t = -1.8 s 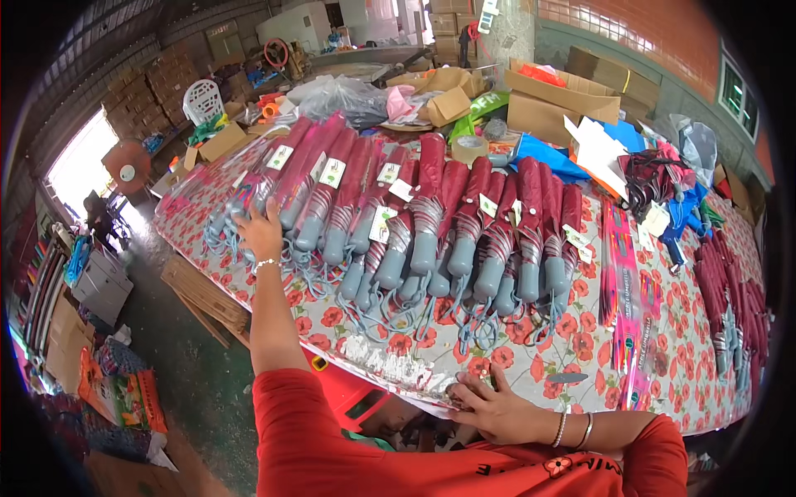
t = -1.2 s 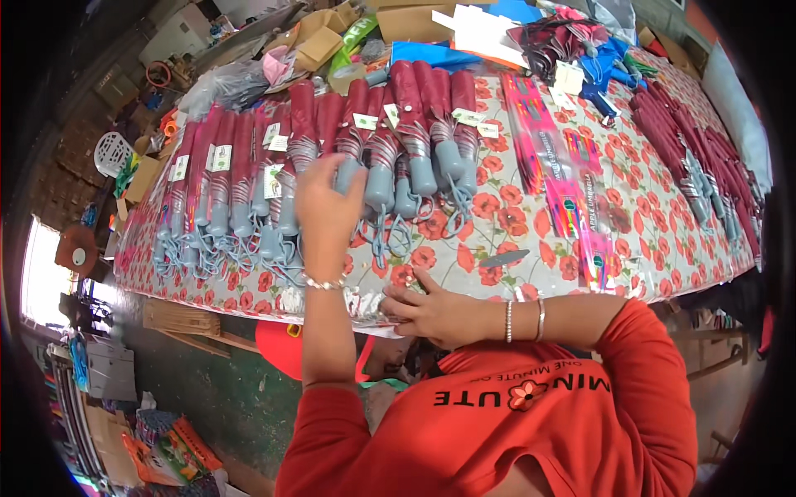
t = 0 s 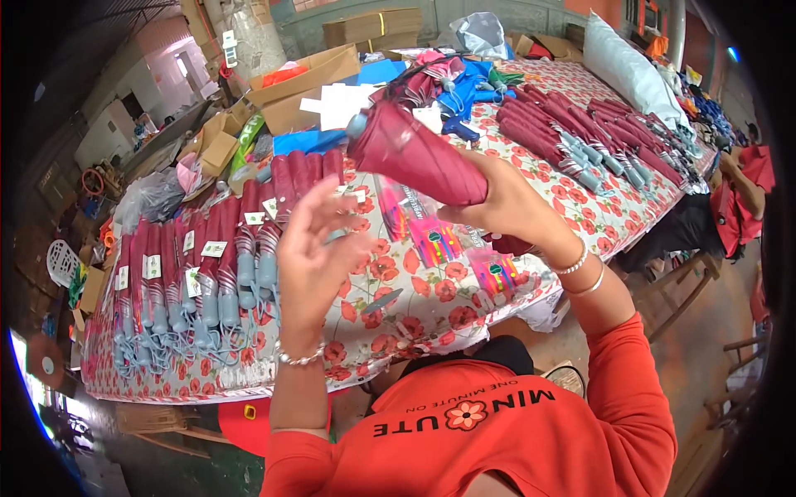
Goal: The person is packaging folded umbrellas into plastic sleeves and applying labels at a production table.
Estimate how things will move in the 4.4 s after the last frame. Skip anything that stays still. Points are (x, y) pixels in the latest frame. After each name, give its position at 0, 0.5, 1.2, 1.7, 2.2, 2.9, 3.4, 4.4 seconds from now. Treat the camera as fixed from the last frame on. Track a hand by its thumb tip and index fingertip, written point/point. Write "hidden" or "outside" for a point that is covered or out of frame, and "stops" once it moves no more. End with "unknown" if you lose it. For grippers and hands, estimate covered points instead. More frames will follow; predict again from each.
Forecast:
maroon folded umbrella with grey handle: (448, 178) (463, 211) (478, 228) (508, 236) (505, 237) (523, 239) (530, 245) (550, 247)
left hand: (368, 230)/(335, 182) (453, 196)/(404, 150) (467, 208)/(437, 171) (419, 245)/(410, 220) (446, 202)/(439, 174) (486, 219)/(469, 159) (465, 170)/(469, 179) (468, 178)/(478, 185)
right hand: (451, 212)/(451, 181) (469, 236)/(470, 199) (486, 247)/(482, 209) (509, 248)/(515, 228) (515, 264)/(508, 240) (532, 257)/(529, 228) (533, 263)/(530, 232) (549, 260)/(545, 225)

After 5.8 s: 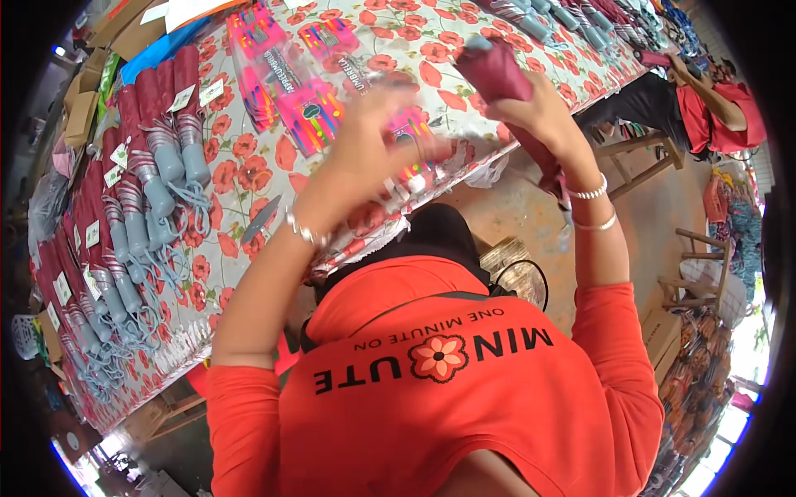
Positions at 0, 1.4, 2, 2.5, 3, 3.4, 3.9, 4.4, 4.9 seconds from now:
maroon folded umbrella with grey handle: (522, 112) (485, 183) (491, 187) (473, 163) (444, 145) (491, 147) (489, 144) (499, 148) (494, 163)
clear plastic sleeve with pink print: (358, 84) (360, 77) (372, 67) (344, 61) (252, 109) (232, 45) (354, 83) hidden (323, 82)
left hand: (426, 120)/(413, 96) (395, 147)/(399, 143) (417, 135)/(415, 136) (380, 110)/(366, 98) (367, 107)/(364, 91) (252, 73)/(231, 45) (370, 123)/(379, 97) unknown
right hand: (492, 114)/(499, 112) (451, 183)/(458, 150) (453, 180)/(463, 149) (431, 162)/(445, 136) (416, 161)/(417, 135) (466, 152)/(465, 127) (470, 156)/(465, 127) (472, 162)/(466, 132) (468, 176)/(464, 152)

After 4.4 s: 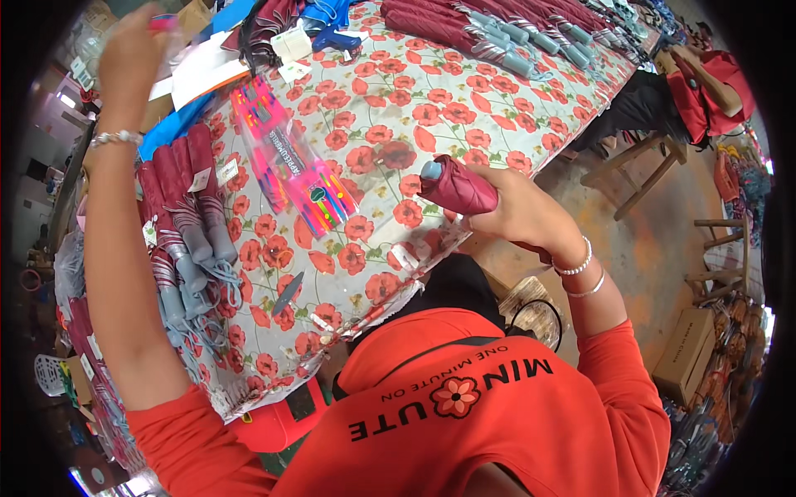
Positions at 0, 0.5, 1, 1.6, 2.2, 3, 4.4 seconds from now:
maroon folded umbrella with grey handle: (495, 205) (494, 219) (471, 264) (481, 263) (465, 254) (467, 236) (429, 230)
clear plastic sleeve with pink print: (163, 24) (328, 160) (327, 162) (336, 161) (328, 163) (317, 169) (293, 183)
left hand: (159, 27)/(157, 12) (368, 220)/(371, 200) (373, 224)/(364, 221) (365, 234)/(364, 224) (368, 222)/(365, 219) (363, 215)/(360, 212) (343, 220)/(352, 188)
right hand: (472, 223)/(464, 193) (471, 235)/(465, 212) (441, 274)/(428, 240) (452, 277)/(436, 237) (426, 268)/(389, 221) (423, 239)/(432, 209) (403, 253)/(403, 244)

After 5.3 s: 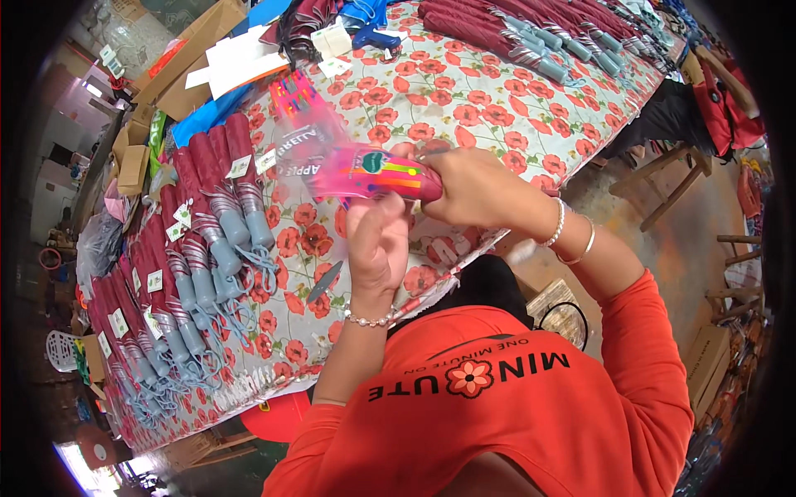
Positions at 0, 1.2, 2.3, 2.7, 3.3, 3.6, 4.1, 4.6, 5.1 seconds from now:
maroon folded umbrella with grey handle: (454, 193) (369, 234) (330, 204) (321, 238) (324, 232) (312, 246) (312, 248) (316, 205) (280, 223)
clear plastic sleeve with pink print: (326, 168) (240, 212) (212, 168) (204, 197) (206, 194) (196, 202) (208, 205) (247, 174) (219, 207)
left hand: (386, 185)/(385, 145) (294, 188)/(301, 176) (304, 207)/(325, 163) (219, 203)/(230, 164) (260, 189)/(263, 171) (244, 213)/(252, 184) (252, 217)/(259, 188) (326, 212)/(335, 183) (236, 189)/(230, 171)
right hand: (431, 202)/(439, 187) (390, 236)/(327, 142) (447, 277)/(444, 263) (473, 300)/(452, 314) (396, 278)/(343, 267) (361, 262)/(345, 225) (362, 261)/(338, 234) (358, 236)/(355, 199) (420, 282)/(405, 248)

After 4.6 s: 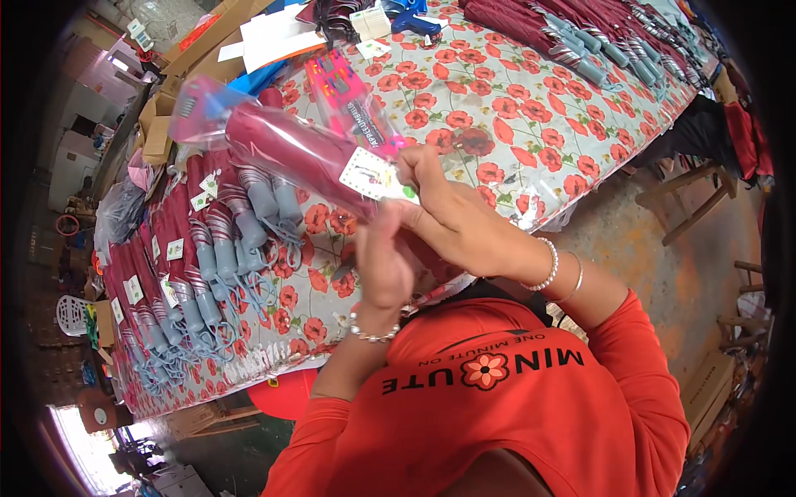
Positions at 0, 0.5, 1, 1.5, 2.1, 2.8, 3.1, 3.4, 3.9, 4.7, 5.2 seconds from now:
maroon folded umbrella with grey handle: (354, 180) (316, 196) (337, 153) (338, 157) (330, 168) (317, 157) (303, 168) (333, 151) (299, 166) (357, 137) (360, 94)
clear plastic sleeve with pink print: (286, 143) (254, 174) (306, 127) (305, 148) (297, 161) (298, 152) (290, 166) (320, 150) (286, 164) (357, 137) (360, 85)
left hand: (366, 188)/(375, 160) (273, 158)/(268, 140) (282, 153)/(319, 104) (259, 111)/(281, 113) (241, 128)/(255, 119) (358, 161)/(326, 106) (219, 133)/(228, 117) (265, 141)/(272, 119) (260, 139)/(255, 114) (397, 231)/(368, 199) (311, 201)/(352, 165)
right hand: (396, 215)/(394, 179) (453, 268)/(440, 233) (455, 267)/(426, 245) (472, 228)/(467, 179) (457, 232)/(446, 185) (451, 196)/(432, 156) (435, 224)/(407, 168) (442, 200)/(426, 141) (423, 216)/(402, 165) (332, 86)/(318, 79) (385, 15)/(324, 60)

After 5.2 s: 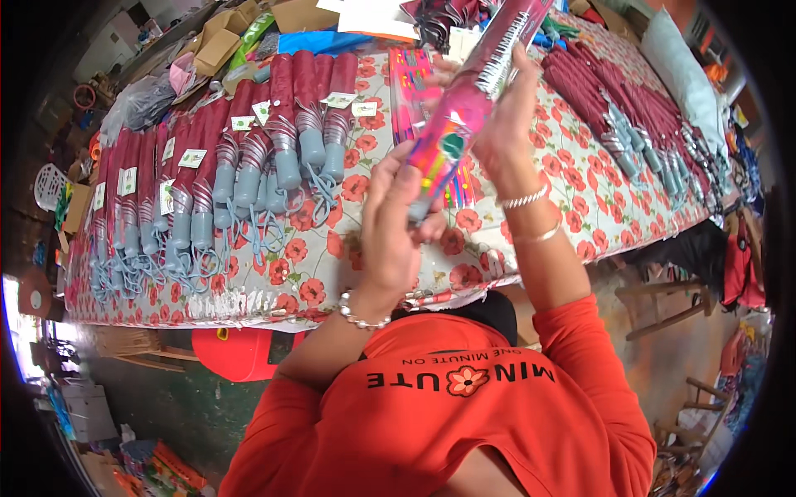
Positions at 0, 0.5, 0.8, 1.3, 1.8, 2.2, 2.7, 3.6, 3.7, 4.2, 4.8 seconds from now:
maroon folded umbrella with grey handle: (473, 99) (478, 91) (525, 86) (361, 102) (282, 125) (257, 78) (128, 195) (114, 190) stops
clear plastic sleeve with pink print: (476, 92) (486, 82) (532, 79) (359, 90) (276, 120) (249, 72) (126, 188) (114, 185) stops
left hand: (394, 164)/(435, 152) (382, 132)/(422, 130) (414, 143)/(453, 153) (414, 170)/(339, 73) (269, 105)/(246, 95) (316, 150)/(337, 145) (158, 249)/(152, 245) (113, 222)/(108, 229) (105, 226)/(104, 233) (104, 231)/(105, 248) (113, 221)/(109, 245)
right hand: (517, 51)/(449, 55) (426, 209)/(434, 146) (536, 96)/(515, 57) (358, 202)/(363, 159) (383, 230)/(376, 186) (330, 167)/(333, 128) (368, 324)/(323, 309) (370, 319)/(327, 312) stops

